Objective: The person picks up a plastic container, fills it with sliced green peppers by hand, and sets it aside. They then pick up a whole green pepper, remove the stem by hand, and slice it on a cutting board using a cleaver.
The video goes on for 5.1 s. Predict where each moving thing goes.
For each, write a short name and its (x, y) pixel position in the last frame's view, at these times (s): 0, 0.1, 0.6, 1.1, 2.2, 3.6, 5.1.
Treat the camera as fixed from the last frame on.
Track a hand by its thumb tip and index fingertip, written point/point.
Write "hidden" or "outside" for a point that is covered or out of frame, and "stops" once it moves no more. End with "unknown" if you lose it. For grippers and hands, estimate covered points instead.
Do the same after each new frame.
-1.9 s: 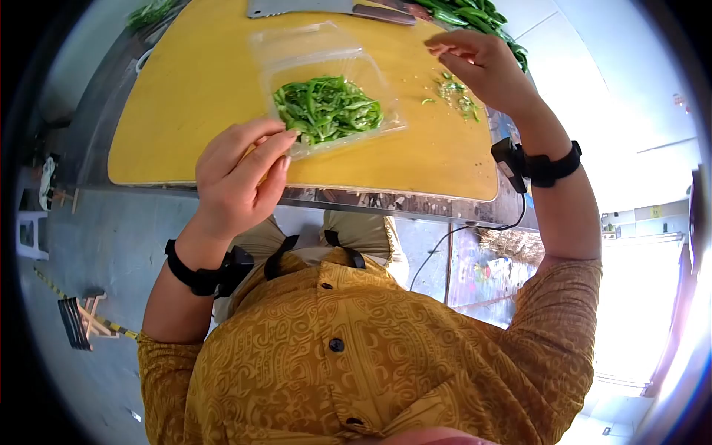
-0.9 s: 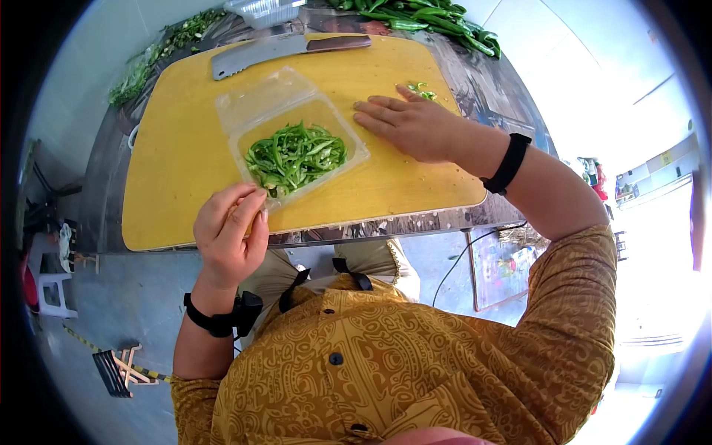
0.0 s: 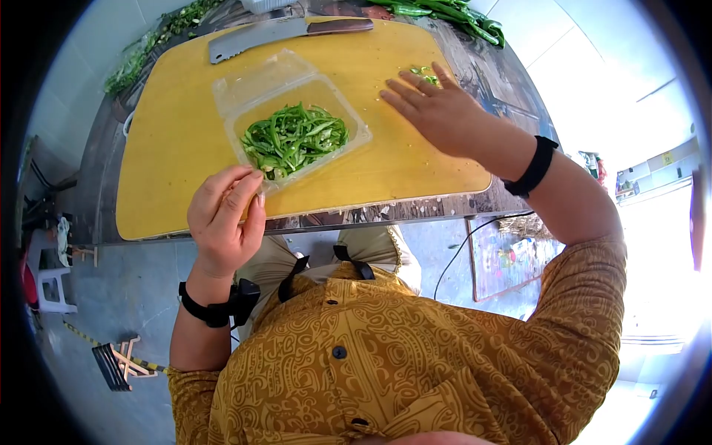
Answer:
clear plastic clamshell container: (288, 122) (290, 123) (289, 122) (290, 120) (285, 122) (271, 129) (286, 122)
small clump of green pepper scraps: (424, 76) (424, 76) (428, 92) (432, 95) (429, 90) (315, 92) (431, 92)
right hand: (418, 118)/(386, 91) (403, 136)/(367, 114) (457, 96)/(422, 68) (455, 94)/(423, 78) (426, 90)/(420, 79) (322, 94)/(307, 86) (431, 74)/(413, 62)

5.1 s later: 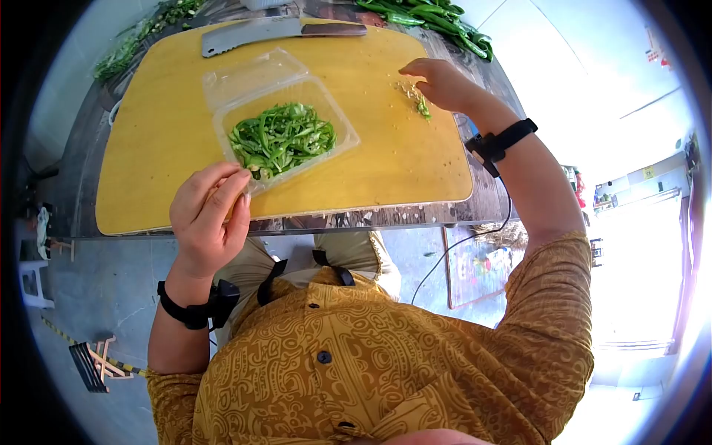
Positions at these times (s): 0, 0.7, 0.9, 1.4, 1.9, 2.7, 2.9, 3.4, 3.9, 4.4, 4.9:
small clump of green pepper scraps: (418, 101) (418, 101) (418, 101) (416, 110) (420, 104) (423, 110) (419, 108) (421, 109) (419, 108) (418, 106) (354, 60)
right hand: (421, 84)/(404, 71) (432, 77)/(412, 68) (426, 80)/(404, 71) (422, 90)/(395, 79) (433, 83)/(409, 70) (426, 98)/(416, 96) (421, 84)/(407, 78) (435, 104)/(419, 95) (421, 110)/(417, 100) (427, 108)/(421, 102) (359, 60)/(358, 54)

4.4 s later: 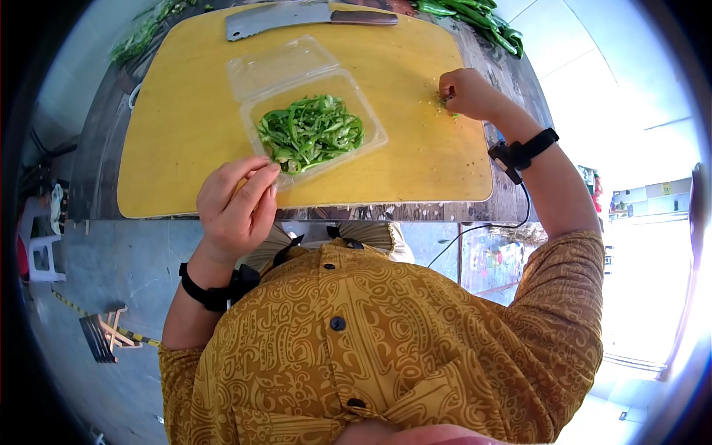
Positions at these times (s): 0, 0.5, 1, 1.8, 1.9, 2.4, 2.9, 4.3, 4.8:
clear plastic clamshell container: (305, 112) (299, 115) (298, 115) (301, 117) (302, 116) (302, 112) (282, 112) (315, 113) (315, 112)
small clump of green pepper scraps: (444, 100) (384, 59) hidden hidden hidden hidden hidden hidden hidden
left hand: (264, 182)/(274, 168) (263, 184)/(271, 169) (263, 184)/(269, 167) (263, 185)/(260, 168) (264, 184)/(260, 167) (268, 177)/(264, 162) (252, 182)/(246, 166) (268, 178)/(269, 159) (266, 180)/(269, 161)
right hand: (453, 103)/(447, 96) (389, 59)/(389, 52) (335, 98)/(325, 99) (377, 102)/(351, 94) (389, 102)/(362, 93) (377, 156)/(351, 118) (383, 154)/(370, 102) (467, 116)/(444, 98) (467, 107)/(447, 93)

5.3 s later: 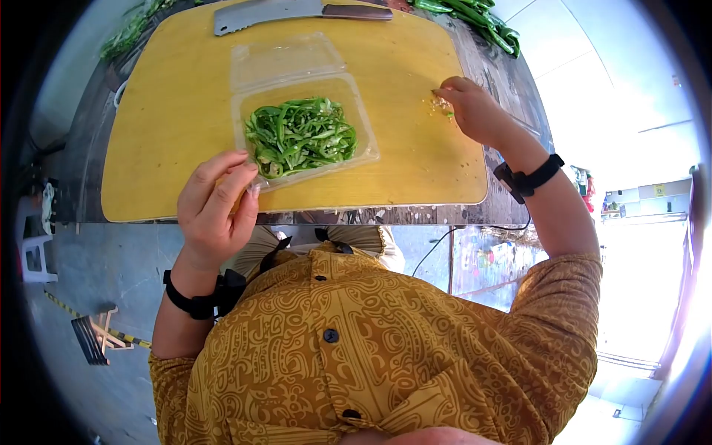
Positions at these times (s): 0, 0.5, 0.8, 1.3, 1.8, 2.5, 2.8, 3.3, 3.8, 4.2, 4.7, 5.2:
clear plastic clamshell container: (300, 113) (298, 114) (295, 116) (291, 116) (282, 122) (284, 127) (291, 122) (299, 117) (293, 114) (288, 123) (283, 125) (282, 121)
right hand: (458, 107)/(437, 93) (455, 99)/(448, 95) (444, 96)/(444, 92) (439, 104)/(439, 101) (422, 62)/(423, 59) (409, 77)/(392, 61) (457, 115)/(452, 98) (450, 101)/(448, 98) (444, 90)/(442, 86) (325, 99)/(331, 91) (361, 102)/(360, 94) (340, 129)/(318, 120)

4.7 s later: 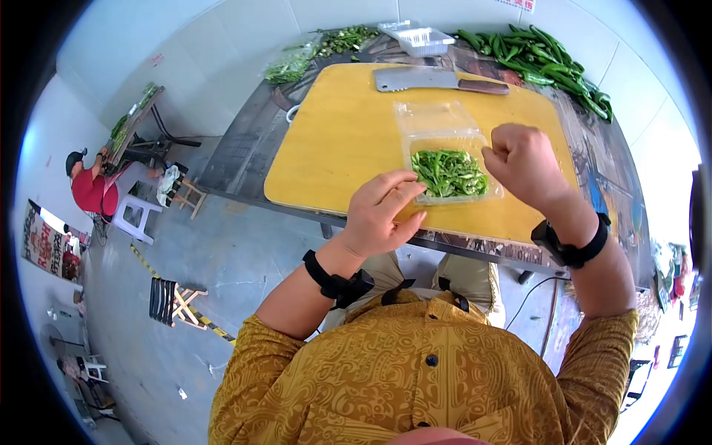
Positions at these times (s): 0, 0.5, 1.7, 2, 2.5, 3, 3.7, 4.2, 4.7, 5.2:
clear plastic clamshell container: (445, 158) (443, 156) (449, 157) (448, 158) (356, 126) (249, 137) stops
left hand: (418, 211)/(421, 186) (430, 222)/(423, 178) (423, 201)/(417, 173) (421, 200)/(420, 182) (324, 166)/(321, 151) (233, 166)/(230, 158) (210, 172)/(196, 155) (355, 189)/(367, 166) (333, 175)/(338, 144) (337, 179)/(336, 156)
right hand: (493, 152)/(492, 147) (478, 171)/(464, 162) (561, 222)/(579, 197) (559, 227)/(572, 200) (559, 227)/(570, 200) (560, 225)/(569, 199) (560, 226)/(569, 201) (598, 192)/(605, 208) (563, 129)/(551, 93) (544, 93)/(543, 71)

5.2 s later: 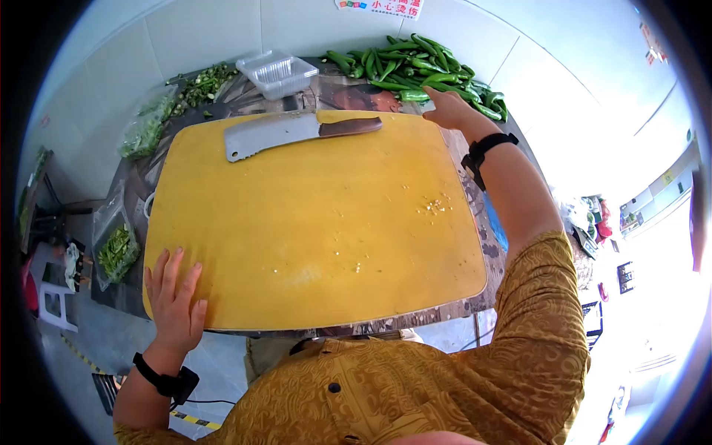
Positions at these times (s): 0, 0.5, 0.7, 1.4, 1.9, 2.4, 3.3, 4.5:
whole green pepper: hidden hidden hidden hidden (435, 78) (449, 61) (227, 255) (325, 268)
left hand: (202, 300)/(194, 268) (205, 301)/(198, 272) (206, 300)/(199, 272) (207, 295)/(197, 271) (206, 298)/(195, 271) (197, 300)/(190, 277) (233, 269)/(245, 233) (334, 285)/(334, 257)
right hand: (426, 115)/(425, 89) (418, 96)/(411, 81) (425, 101)/(417, 88) (439, 80)/(440, 73) (445, 67)/(448, 60) (450, 50)/(444, 47) (353, 251)/(345, 232) (343, 236)/(359, 275)

